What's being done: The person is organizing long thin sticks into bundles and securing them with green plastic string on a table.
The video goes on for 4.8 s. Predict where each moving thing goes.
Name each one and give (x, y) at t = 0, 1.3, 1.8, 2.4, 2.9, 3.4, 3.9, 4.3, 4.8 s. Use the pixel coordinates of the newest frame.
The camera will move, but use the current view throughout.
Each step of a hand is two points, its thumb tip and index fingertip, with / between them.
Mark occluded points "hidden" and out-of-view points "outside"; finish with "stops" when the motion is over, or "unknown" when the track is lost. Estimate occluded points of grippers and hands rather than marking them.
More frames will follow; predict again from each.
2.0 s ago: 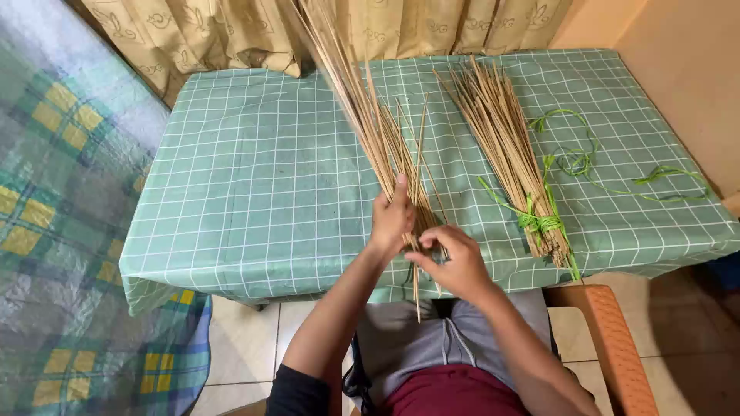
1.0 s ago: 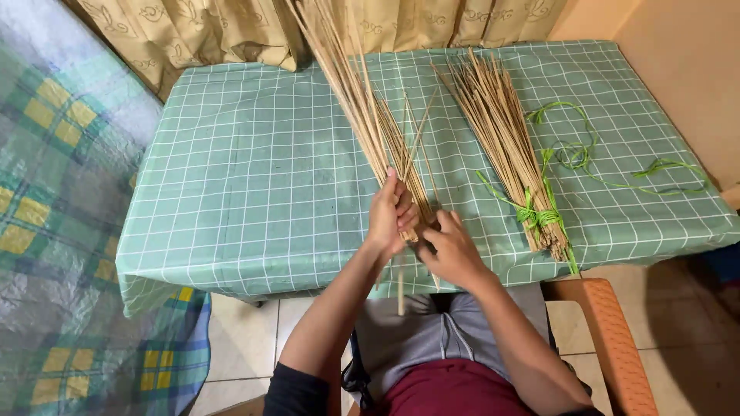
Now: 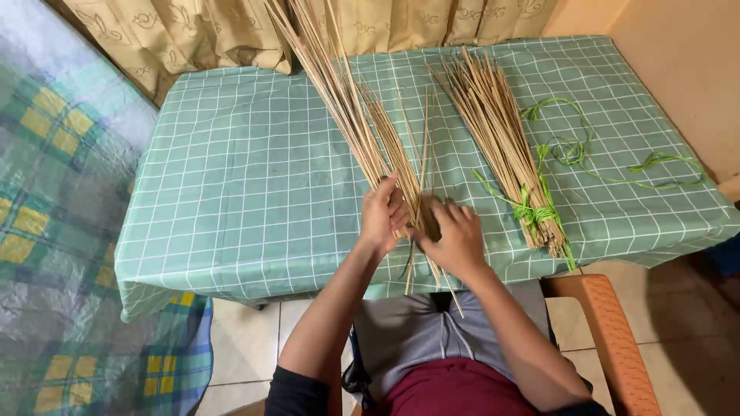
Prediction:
large untied bundle of thin sticks: (358, 129) (378, 133) (389, 128) (376, 120) (352, 122) (349, 122) (336, 123) (336, 124) (356, 122)
small bunch of thin sticks: (399, 162) (433, 126) hidden hidden hidden hidden hidden hidden hidden
single thin stick: hidden hidden hidden hidden hidden hidden hidden (388, 246) (473, 147)
left hand: (398, 171)/(391, 196) (417, 176)/(417, 200) (419, 179)/(424, 199) (400, 172)/(405, 197) (371, 164)/(391, 191) (359, 165)/(386, 189) (350, 166)/(375, 186) (349, 166)/(375, 186) (363, 165)/(386, 188)
right hand: (411, 231)/(427, 201) (445, 197)/(448, 180) (421, 222)/(415, 205) (414, 281)/(430, 227) (423, 291)/(436, 283) (406, 290)/(402, 298) (398, 324)/(421, 337) (399, 295)/(387, 310) (507, 236)/(484, 245)

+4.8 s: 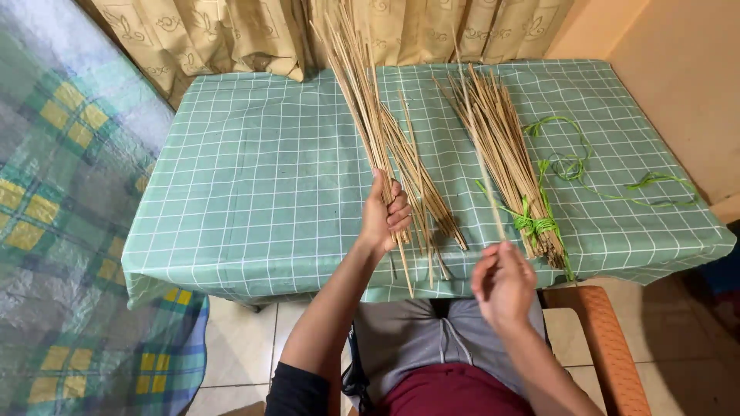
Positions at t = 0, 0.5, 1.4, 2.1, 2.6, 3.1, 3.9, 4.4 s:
large untied bundle of thin sticks: (369, 127) (377, 131) (418, 150) (446, 130) (468, 123) (440, 130) (397, 116) (402, 113)
small bunch of thin sticks: hidden hidden hidden (403, 152) (403, 152) (403, 152) (421, 161) (462, 146)
left hand: (373, 168)/(394, 192) (409, 178)/(406, 195) (467, 184)/(464, 218) (464, 231)/(468, 242) (476, 239)/(477, 231) (441, 216)/(447, 209) (411, 200)/(419, 194) (431, 190)/(422, 204)
right hand: (509, 243)/(487, 250) (422, 281)/(416, 297) (497, 223)/(484, 216) (447, 178)/(475, 149) (464, 147)/(446, 151) (450, 138)/(433, 134) (457, 197)/(457, 198) (465, 192)/(474, 170)

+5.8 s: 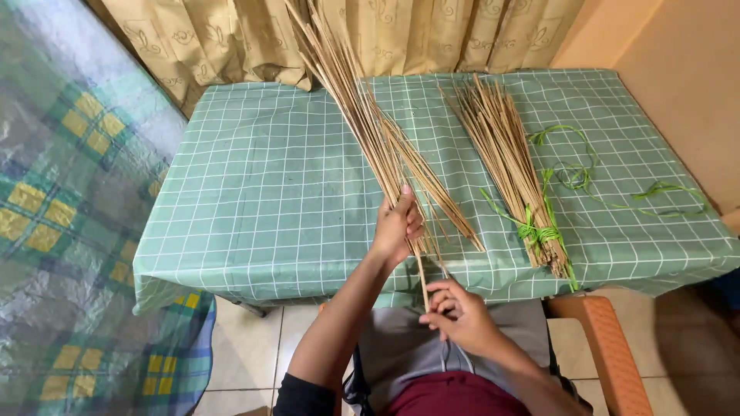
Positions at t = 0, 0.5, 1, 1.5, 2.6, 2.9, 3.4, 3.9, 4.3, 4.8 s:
large untied bundle of thin sticks: (370, 139) (412, 142) (390, 136) (390, 136) (396, 138) (405, 138) (392, 142) (405, 143) (388, 143) (392, 141)
small bunch of thin sticks: (425, 177) (425, 177) (428, 170) (449, 162) (453, 140) hidden hidden hidden hidden hidden
left hand: (410, 187)/(406, 205) (416, 193)/(433, 222) (391, 184)/(415, 212) (392, 185)/(415, 213) (420, 188)/(434, 196) (432, 186)/(436, 211) (421, 187)/(425, 208) (443, 199)/(442, 221) (428, 191)/(415, 220) (432, 196)/(416, 222)
right hand: (422, 322)/(426, 291) (435, 268)/(445, 254) (466, 218)/(467, 216) (487, 213)/(486, 213) (473, 217)/(474, 219) (433, 236)/(433, 236) (440, 230)/(437, 222) (453, 226)/(438, 222) (468, 225)/(480, 215) (482, 226)/(484, 226)

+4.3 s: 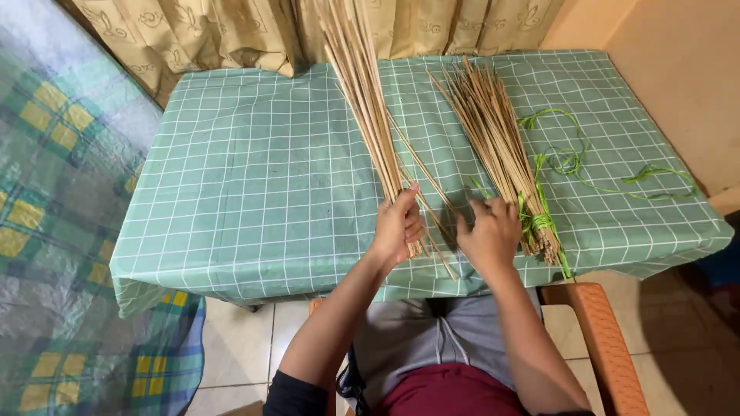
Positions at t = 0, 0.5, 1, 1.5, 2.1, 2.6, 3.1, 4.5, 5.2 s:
large untied bundle of thin sticks: (376, 133) (381, 131) (385, 129) (390, 128) (380, 131) (383, 133) (397, 134) (368, 137) (330, 128)
single thin stick: (422, 166) (435, 169) (429, 146) hidden hidden hidden hidden hidden hidden
small bunch of thin sticks: hidden (421, 197) (421, 197) (421, 197) (419, 197) (439, 163) (414, 154) hidden hidden
small bunch of thin sticks: hidden hidden hidden hidden hidden hidden (367, 131) hidden (385, 147)
left hand: (419, 183)/(406, 213) (423, 188)/(407, 216) (426, 188)/(419, 212) (418, 200)/(418, 212) (416, 186)/(406, 204) (422, 193)/(407, 211) (436, 186)/(425, 208) (410, 180)/(402, 209) (384, 175)/(376, 200)
right hand: (460, 216)/(472, 206) (474, 216)/(477, 216) (447, 220)/(442, 223) (419, 241)/(419, 239) (450, 248)/(454, 240) (483, 218)/(481, 214) (431, 232)/(430, 216) (410, 269)/(425, 259) (415, 223)/(427, 225)

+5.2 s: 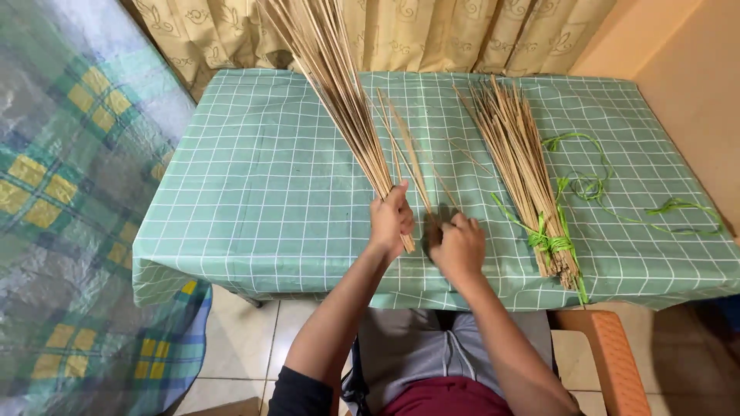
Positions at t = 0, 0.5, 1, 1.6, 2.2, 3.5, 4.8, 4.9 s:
large untied bundle of thin sticks: (358, 133) (371, 137) (391, 134) (406, 138) (381, 141) (400, 143) (390, 139) (380, 138)
small bunch of thin sticks: (409, 156) (435, 164) (439, 135) hidden hidden hidden hidden hidden
left hand: (407, 183)/(396, 207) (413, 184)/(400, 208) (427, 185)/(425, 204) (440, 190)/(434, 216) (423, 181)/(414, 211) (429, 192)/(426, 216) (432, 196)/(425, 217) (431, 190)/(424, 211)
right hand: (431, 234)/(443, 237) (468, 227)/(471, 222) (439, 237)/(444, 221) (421, 246)/(434, 245) (424, 272)/(434, 261) (474, 231)/(480, 207) (424, 248)/(432, 225) (420, 246)/(431, 224)

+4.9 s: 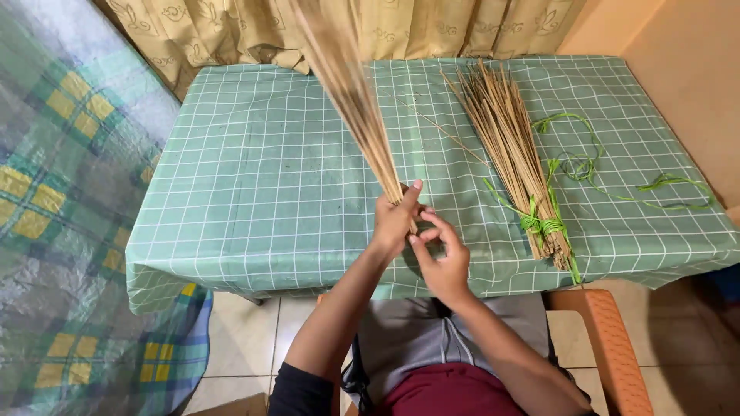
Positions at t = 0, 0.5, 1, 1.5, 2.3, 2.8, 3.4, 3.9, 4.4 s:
single thin stick: hidden (383, 134) (407, 171) hidden hidden hidden hidden hidden hidden
left hand: (421, 180)/(416, 202) (410, 174)/(397, 194) (418, 185)/(400, 205) (422, 180)/(412, 205) (402, 172)/(402, 204) (416, 176)/(407, 208) (421, 188)/(402, 210) (420, 188)/(406, 208) (421, 182)/(409, 203)
right hand: (413, 236)/(423, 214) (401, 217)/(413, 207) (433, 206)/(435, 206) (420, 244)/(418, 247) (414, 260)/(427, 222) (413, 266)/(422, 239) (462, 191)/(468, 157) (475, 177)/(476, 154) (411, 233)/(412, 220)

